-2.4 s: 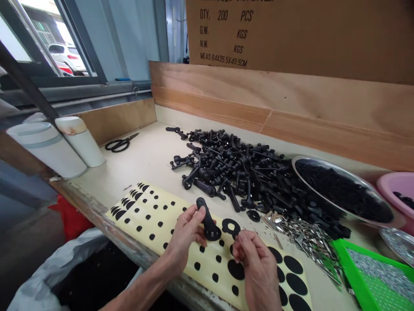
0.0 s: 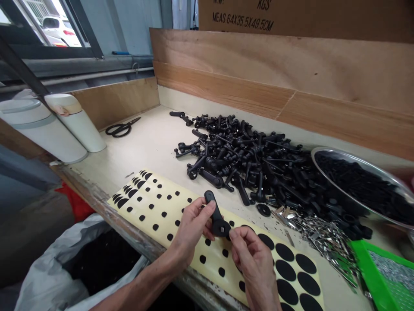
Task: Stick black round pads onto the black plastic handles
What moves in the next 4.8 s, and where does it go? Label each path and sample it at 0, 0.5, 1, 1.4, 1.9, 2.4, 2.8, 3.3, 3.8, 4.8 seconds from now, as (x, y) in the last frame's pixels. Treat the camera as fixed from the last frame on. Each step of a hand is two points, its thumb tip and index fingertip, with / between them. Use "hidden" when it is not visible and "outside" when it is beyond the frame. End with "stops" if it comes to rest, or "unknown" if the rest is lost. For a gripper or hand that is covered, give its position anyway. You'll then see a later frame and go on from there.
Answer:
black plastic handle: (215, 214) (215, 212) (216, 212) (215, 213) (206, 218) hidden hidden hidden hidden hidden
black plastic handle: (212, 179) (212, 179) (212, 179) (212, 179) (212, 179) (212, 179) (212, 179) (212, 179) (212, 179) (228, 209)
black round pad: (223, 229) (223, 229) (223, 228) (222, 230) (210, 242) hidden hidden hidden hidden hidden
black round pad: hidden hidden hidden hidden hidden (248, 231) (248, 231) (250, 236) (236, 227) hidden
left hand: (217, 200)/(216, 212) (223, 217)/(220, 210) (222, 227)/(219, 210) (222, 229)/(218, 213) (219, 228)/(214, 216) unknown
right hand: (231, 228)/(232, 244) (231, 228)/(232, 245) (230, 230)/(231, 245) (236, 232)/(231, 228) (215, 238)/(215, 242) (261, 238)/(258, 237) (259, 237)/(257, 233) (261, 242)/(260, 249) (249, 229)/(246, 236) (233, 231)/(251, 212)

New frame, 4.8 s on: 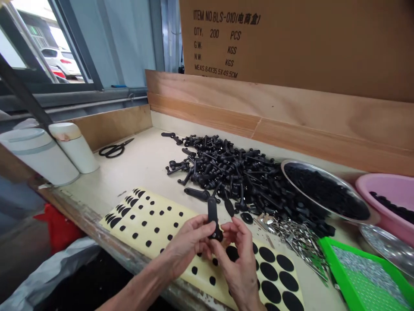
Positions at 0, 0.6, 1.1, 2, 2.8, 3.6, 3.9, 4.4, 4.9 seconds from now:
left hand: (216, 225)/(218, 225) (210, 212)/(213, 221) (211, 212)/(214, 222) (210, 211)/(213, 221) (211, 212)/(213, 223) (216, 225)/(218, 221) (215, 230)/(218, 221) (217, 232)/(216, 218) (216, 224)/(216, 223)
right hand: (218, 238)/(233, 219) (232, 230)/(230, 245) (224, 229)/(223, 243) (224, 230)/(224, 242) (224, 229)/(224, 243) (225, 228)/(225, 243) (225, 230)/(225, 244) (225, 231)/(228, 229) (225, 226)/(221, 234)

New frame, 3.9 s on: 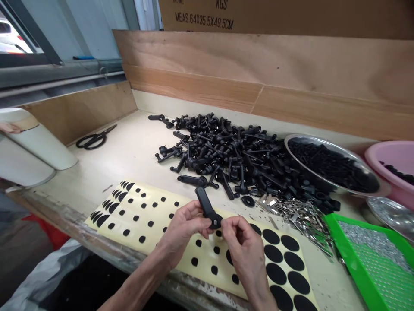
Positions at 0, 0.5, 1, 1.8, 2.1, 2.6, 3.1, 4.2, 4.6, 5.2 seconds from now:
black plastic handle: (191, 180) (191, 180) (191, 180) (191, 180) (191, 180) (191, 180) (191, 180) (198, 193) (215, 209) (202, 206)
black round pad: (233, 243) (233, 243) (233, 243) (233, 243) (233, 243) (233, 243) (233, 246) hidden hidden (213, 219)
right hand: (224, 220)/(225, 234) (225, 221)/(227, 217) (224, 218)/(220, 224) (231, 263)/(222, 260) (247, 249)/(245, 248) (242, 246)/(239, 243) (244, 248)/(245, 259) (235, 230)/(246, 210) (224, 224)/(240, 200) (225, 220)/(226, 236)

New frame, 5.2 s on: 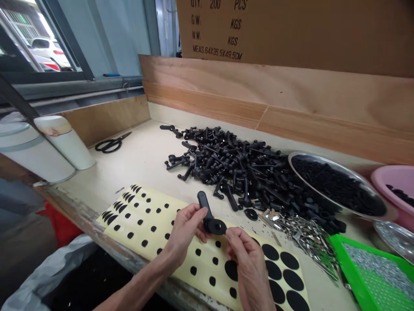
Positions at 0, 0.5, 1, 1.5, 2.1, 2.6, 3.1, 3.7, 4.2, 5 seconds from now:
black plastic handle: (208, 213) (207, 213) (207, 213) (208, 213) (210, 213) (211, 215) (202, 225) (192, 226) hidden hidden
black round pad: (217, 227) (214, 227) (214, 227) (215, 227) (216, 228) (217, 228) (209, 238) (199, 238) hidden hidden
black round pad: (232, 270) (232, 270) (232, 270) (232, 270) (232, 270) (232, 270) (232, 270) (232, 270) (232, 270) (231, 283)
left hand: (209, 207)/(210, 216) (209, 207)/(210, 218) (210, 208)/(211, 217) (211, 213)/(213, 216) (215, 225)/(214, 217) (214, 223)/(215, 216) (204, 227)/(209, 226) (193, 228)/(195, 223) unknown
right hand: (229, 229)/(229, 245) (224, 229)/(224, 245) (223, 228)/(222, 243) (224, 229)/(222, 241) (227, 233)/(223, 238) (234, 225)/(224, 224) (218, 236)/(213, 233) (212, 265)/(206, 242) (242, 271)/(242, 270) (243, 287)/(244, 296)

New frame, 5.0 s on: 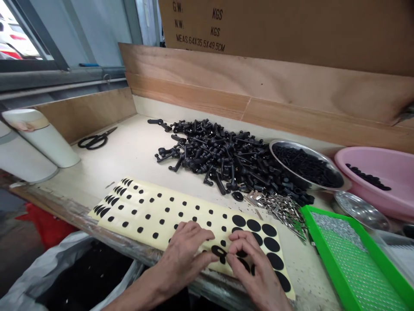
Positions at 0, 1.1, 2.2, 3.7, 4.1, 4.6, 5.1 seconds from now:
black plastic handle: hidden (175, 165) (201, 197) stops
black round pad: (219, 251) hidden hidden (207, 210) (212, 210) (206, 210) (206, 210)
left hand: (214, 254)/(216, 247) (178, 171)/(180, 167) (205, 199)/(207, 194) (201, 194)/(205, 199) stops

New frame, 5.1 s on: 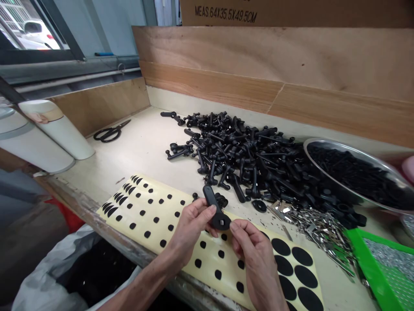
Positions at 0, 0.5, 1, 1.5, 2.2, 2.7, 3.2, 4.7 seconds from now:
black round pad: (222, 222) (222, 222) (225, 223) (224, 223) (223, 224) (217, 231) hidden hidden
black round pad: hidden hidden hidden hidden hidden (265, 243) (265, 243) (256, 233)
left hand: (218, 205)/(222, 210) (219, 206)/(224, 208) (225, 217)/(224, 206) (225, 219)/(223, 208) (223, 215)/(224, 212) (222, 218)/(221, 212) (169, 250)/(174, 233) (253, 234)/(250, 242)
right hand: (232, 222)/(230, 233) (232, 221)/(231, 234) (234, 223)/(233, 233) (232, 223)/(239, 218) (237, 221)/(227, 219) (220, 237)/(219, 229) (276, 243)/(269, 242) (271, 238)/(266, 239)

